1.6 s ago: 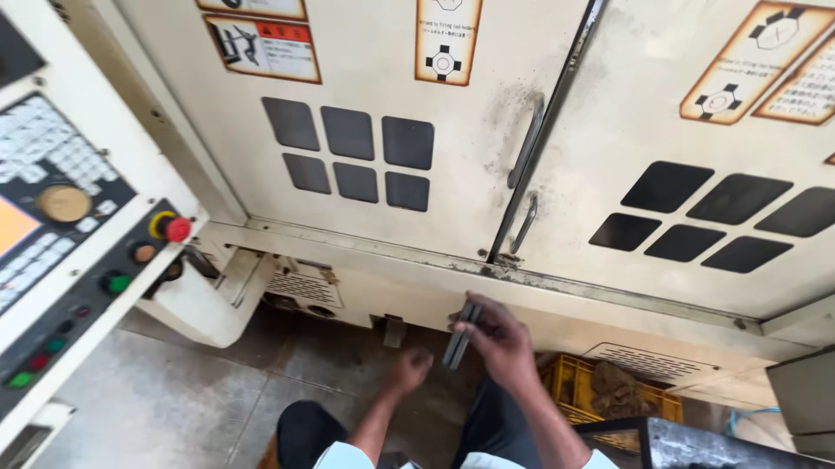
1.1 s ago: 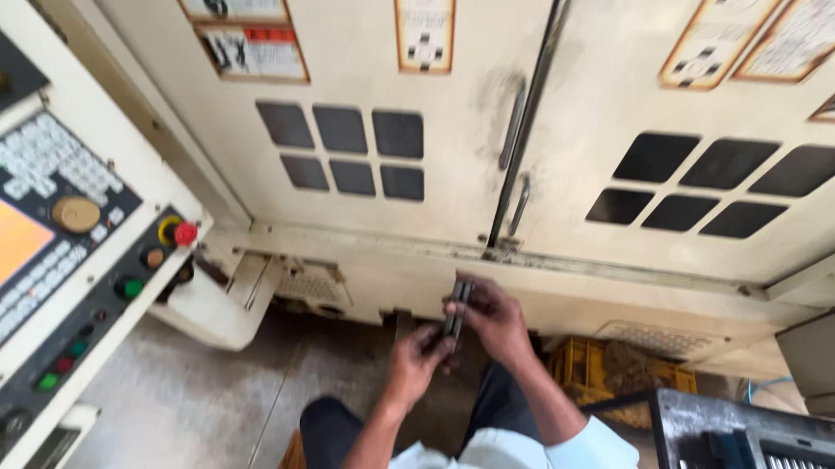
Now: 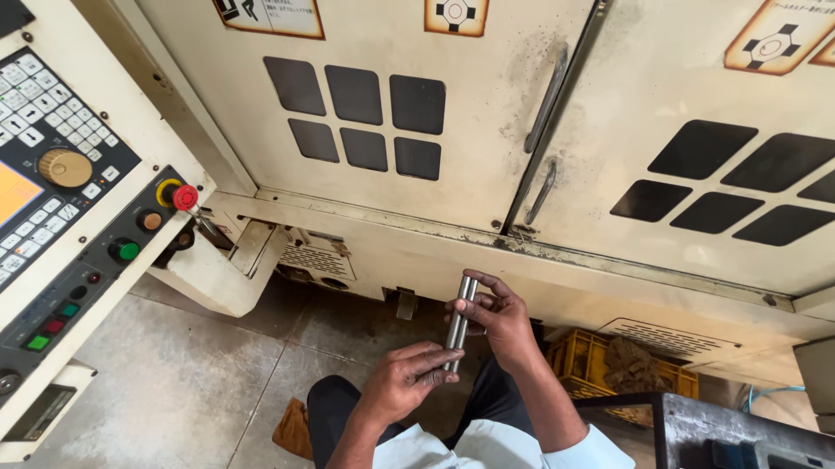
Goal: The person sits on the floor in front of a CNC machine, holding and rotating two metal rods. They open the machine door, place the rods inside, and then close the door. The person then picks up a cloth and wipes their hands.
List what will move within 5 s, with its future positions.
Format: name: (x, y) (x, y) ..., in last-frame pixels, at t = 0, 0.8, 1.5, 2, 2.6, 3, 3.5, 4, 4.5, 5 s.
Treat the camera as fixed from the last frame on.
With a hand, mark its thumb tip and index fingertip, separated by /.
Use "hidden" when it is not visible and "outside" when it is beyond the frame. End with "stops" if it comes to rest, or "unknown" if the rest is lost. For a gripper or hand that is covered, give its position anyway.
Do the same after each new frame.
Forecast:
pair of steel rods: (459, 323) (434, 317) (428, 313) (428, 314) (423, 312) (420, 312) (423, 311) stops
left hand: (455, 380)/(463, 351) (431, 367)/(429, 354) (429, 356)/(419, 353) (429, 358)/(419, 354) (423, 358)/(414, 355) (418, 359)/(410, 355) (423, 358)/(414, 354) (425, 362)/(415, 359) (426, 365)/(416, 360) (427, 367)/(426, 352)
right hand: (460, 303)/(467, 273) (438, 311)/(441, 273) (431, 307)/(431, 269) (431, 308)/(432, 271) (426, 307)/(427, 270) (423, 309)/(424, 273) (424, 309)/(425, 271) (427, 312)/(427, 275) (427, 315)/(429, 277) (431, 304)/(432, 270)

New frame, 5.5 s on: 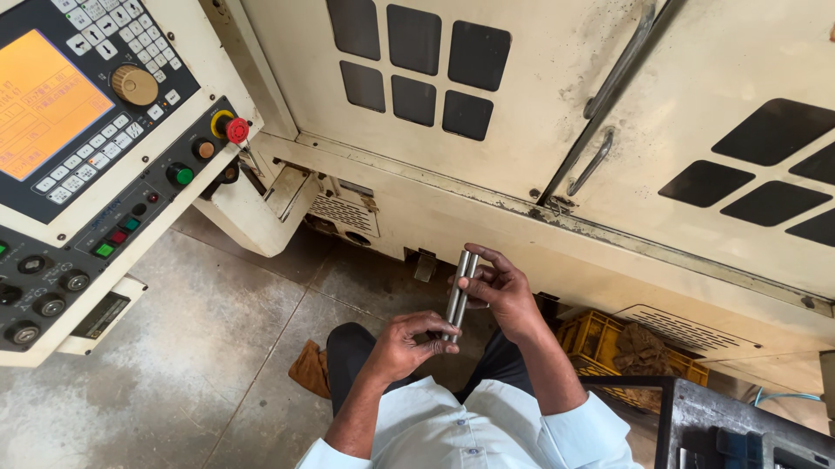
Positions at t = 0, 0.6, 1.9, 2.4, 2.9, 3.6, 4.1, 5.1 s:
pair of steel rods: (459, 296) (460, 302) (462, 299) (452, 297) (455, 302) (457, 287) (376, 254) (417, 270)
left hand: (451, 348)/(456, 331) (447, 350)/(453, 335) (449, 349)/(454, 332) (447, 351)/(453, 335) (449, 355)/(457, 341) (445, 339)/(455, 322) (363, 298)/(339, 256) (403, 305)/(396, 286)
right hand: (463, 282)/(468, 248) (463, 287)/(469, 254) (466, 284)/(469, 252) (454, 283)/(457, 249) (460, 284)/(460, 254) (465, 269)/(464, 237) (387, 240)/(391, 201) (425, 263)/(430, 227)

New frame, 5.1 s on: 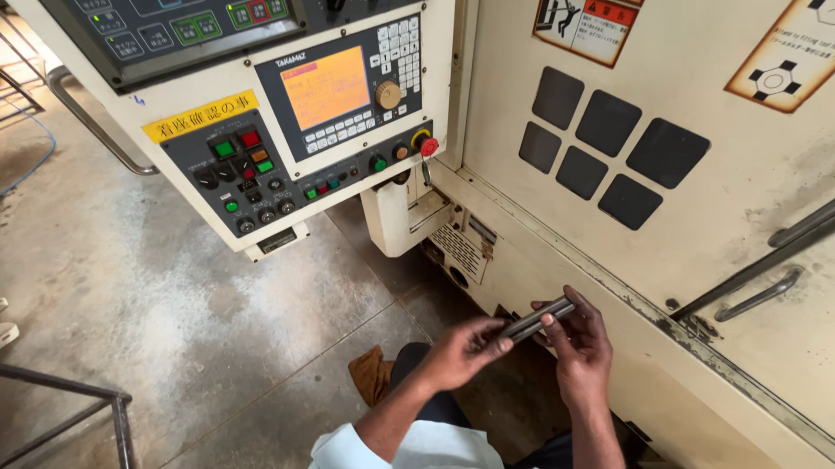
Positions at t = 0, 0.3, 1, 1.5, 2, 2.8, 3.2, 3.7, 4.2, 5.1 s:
pair of steel rods: (535, 322) (536, 339) (514, 339) (524, 346) (531, 344) (531, 351) (533, 355) stops
left hand: (508, 348)/(506, 329) (517, 365)/(517, 360) (506, 358)/(505, 356) (509, 364)/(507, 362) (513, 362)/(513, 364) (517, 369)/(515, 374) (518, 374)/(518, 377) (518, 378)/(517, 383) stops
right hand: (547, 318)/(565, 288) (547, 331)/(562, 304) (526, 340)/(542, 313) (534, 345)/(554, 320) (540, 346)/(561, 317) (543, 351)/(560, 320) (544, 353)/(561, 323) (546, 358)/(562, 327) stops

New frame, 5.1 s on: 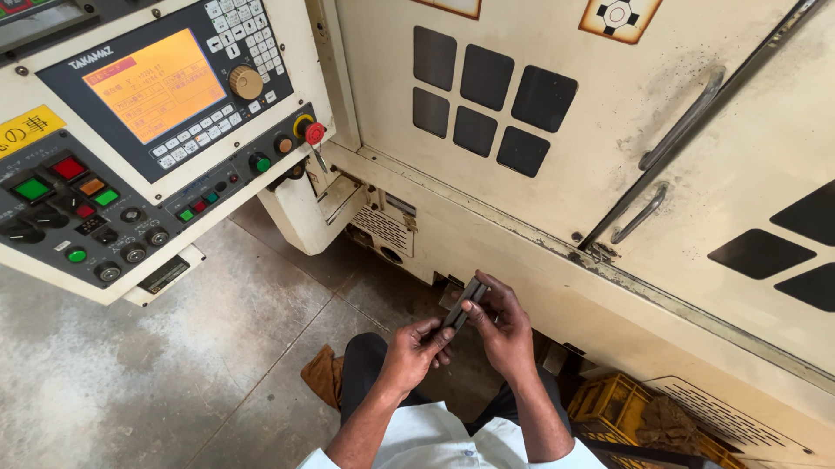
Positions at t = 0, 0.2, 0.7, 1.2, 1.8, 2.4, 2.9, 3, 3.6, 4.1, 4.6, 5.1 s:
pair of steel rods: (459, 310) (459, 310) (458, 310) (464, 307) (479, 306) (476, 301) (484, 295) (481, 297) (482, 306) (485, 304) (490, 310) (488, 317)
left hand: (451, 331)/(453, 336) (450, 330)/(451, 335) (449, 331)/(451, 336) (452, 330)/(454, 324) (466, 332)/(467, 325) (461, 329)/(463, 333) (467, 342)/(468, 300) (467, 344)/(474, 314) (473, 355)/(481, 332) (472, 350)/(477, 331) (469, 363)/(481, 334) (468, 365)/(481, 345)
right hand: (469, 305)/(480, 273) (467, 306)/(480, 273) (465, 306)/(476, 274) (474, 303)/(489, 271) (486, 306)/(504, 271) (478, 297)/(497, 264) (494, 282)/(508, 251) (492, 284)/(503, 254) (491, 291)/(498, 260) (499, 290)/(504, 261) (507, 295)/(513, 264) (500, 300)/(508, 270)

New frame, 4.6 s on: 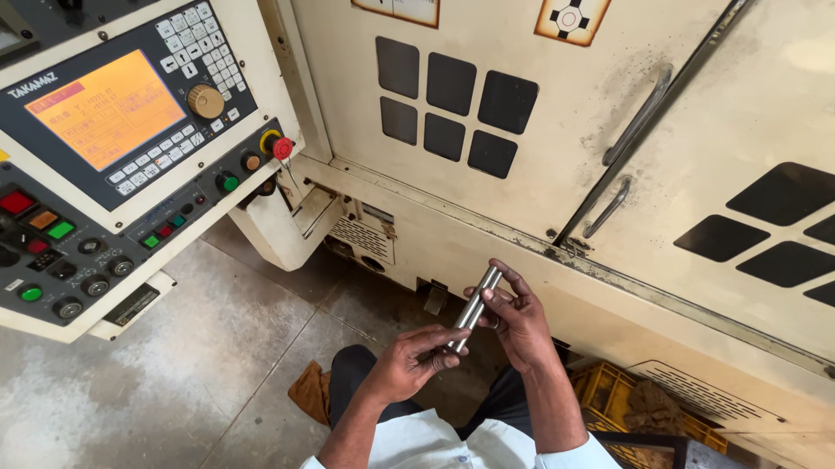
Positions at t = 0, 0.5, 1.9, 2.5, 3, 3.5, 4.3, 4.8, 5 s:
left hand: (457, 363)/(466, 334) (456, 365)/(467, 345) (455, 371)/(463, 351) (458, 372)/(466, 350) (454, 369)/(462, 349) (459, 372)/(466, 352) (460, 372)/(470, 344) (458, 374)/(471, 350) (458, 376)/(469, 353)
right hand: (489, 293)/(492, 261) (483, 298)/(488, 268) (478, 302)/(480, 273) stops

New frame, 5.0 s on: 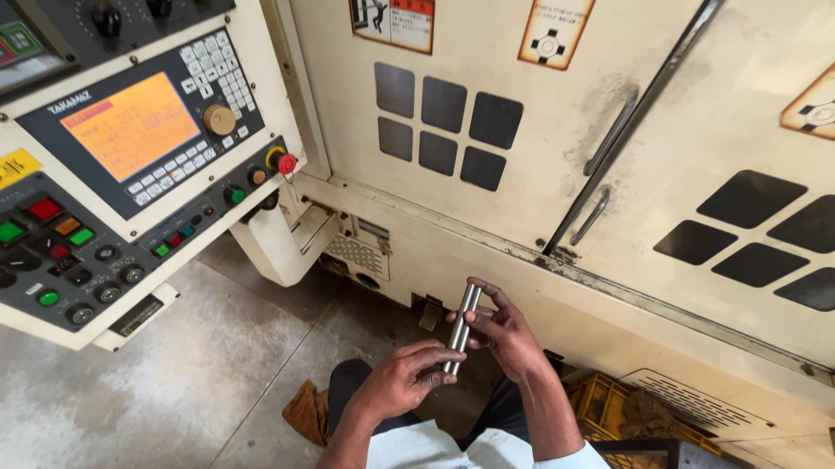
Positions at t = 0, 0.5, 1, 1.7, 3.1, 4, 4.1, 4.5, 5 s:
pair of steel rods: (462, 330) (468, 321) (467, 302) (460, 302) (466, 295) (461, 295) stops
left hand: (454, 379)/(464, 356) (460, 373)/(470, 346) (460, 354)/(465, 332) (451, 362)/(456, 342) (432, 335)/(430, 323) (422, 324)/(424, 317) (422, 325)/(423, 317) (422, 326)/(423, 315) (430, 328)/(427, 314)
right hand: (469, 312)/(470, 280) (472, 305)/(477, 272) (467, 292)/(478, 257) (457, 294)/(464, 257) (473, 284)/(490, 253) (468, 285)/(487, 256) stops

